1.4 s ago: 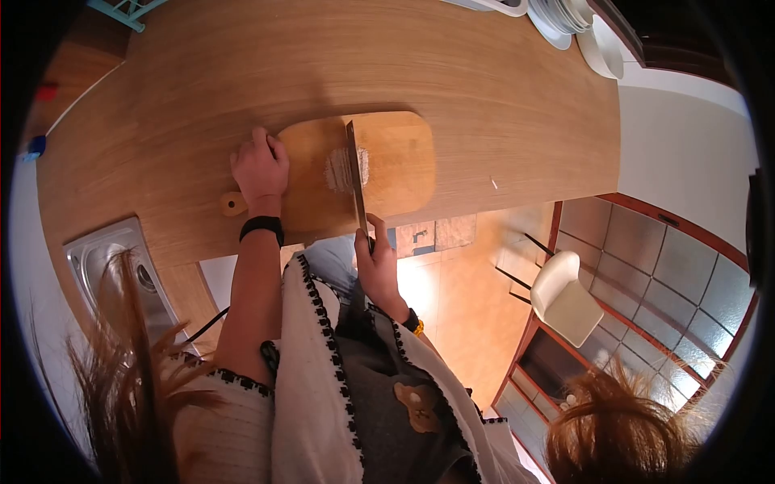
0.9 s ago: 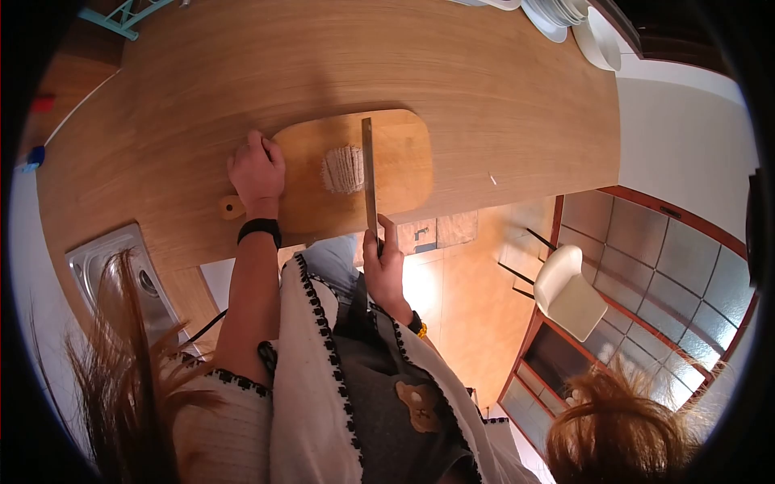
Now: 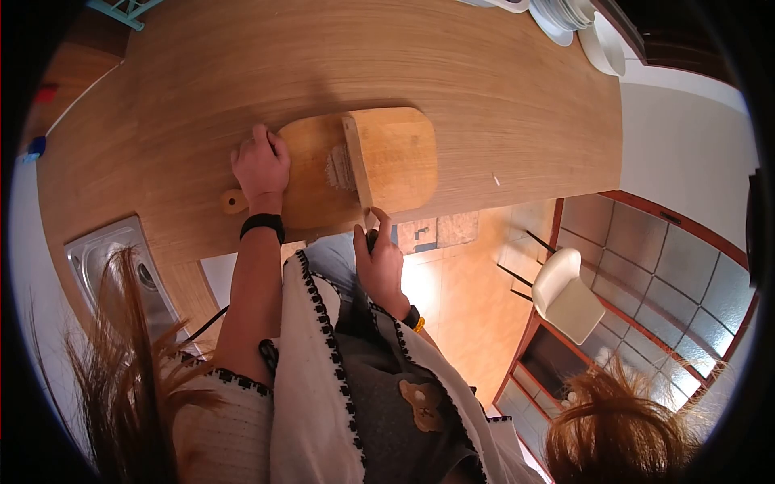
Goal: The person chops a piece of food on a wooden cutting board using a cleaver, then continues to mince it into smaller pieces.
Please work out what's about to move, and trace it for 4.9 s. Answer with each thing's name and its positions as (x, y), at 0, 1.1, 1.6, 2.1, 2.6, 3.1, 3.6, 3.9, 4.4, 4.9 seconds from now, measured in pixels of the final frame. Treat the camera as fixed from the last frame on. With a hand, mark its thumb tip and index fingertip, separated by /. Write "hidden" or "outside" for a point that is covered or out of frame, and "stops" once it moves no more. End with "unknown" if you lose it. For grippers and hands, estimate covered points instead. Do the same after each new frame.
steel cleaver with black handle: (358, 173) (383, 183) (327, 184) (345, 176) (368, 138) (367, 152) (370, 192) (371, 187) (372, 193) (364, 164)
right hand: (359, 229)/(375, 210) (395, 239)/(398, 212) (335, 241)/(343, 216) (352, 229)/(355, 213) (417, 147)/(411, 132) (420, 155)/(407, 141) (412, 194)/(413, 186) (411, 186)/(415, 181) (419, 211)/(412, 199) (366, 232)/(383, 192)

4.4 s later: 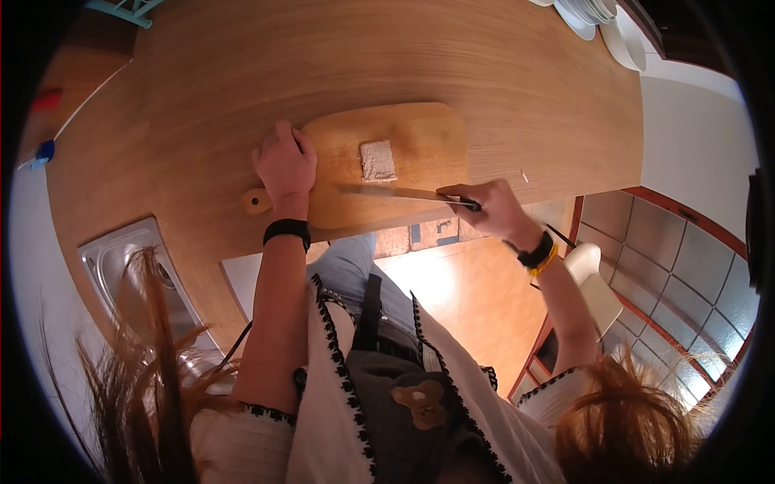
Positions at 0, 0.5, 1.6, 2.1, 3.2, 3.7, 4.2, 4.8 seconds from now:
steel cleaver with black handle: (401, 192) (391, 163) (406, 167) (431, 183) (395, 174) (388, 176) (389, 152) (368, 160)
left hand: (294, 132)/(290, 136) (295, 131)/(292, 134) (298, 129)/(293, 134) (270, 149)/(266, 156) (282, 224)/(291, 229) (322, 295)/(322, 298) (304, 294)/(302, 297) (262, 316)/(260, 319)
right hand: (449, 211)/(442, 199) (393, 232)/(411, 191) (416, 240)/(415, 207) (436, 222)/(433, 224) (441, 198)/(442, 191) (439, 184)/(437, 177) (429, 193)/(430, 188) (407, 202)/(407, 190)

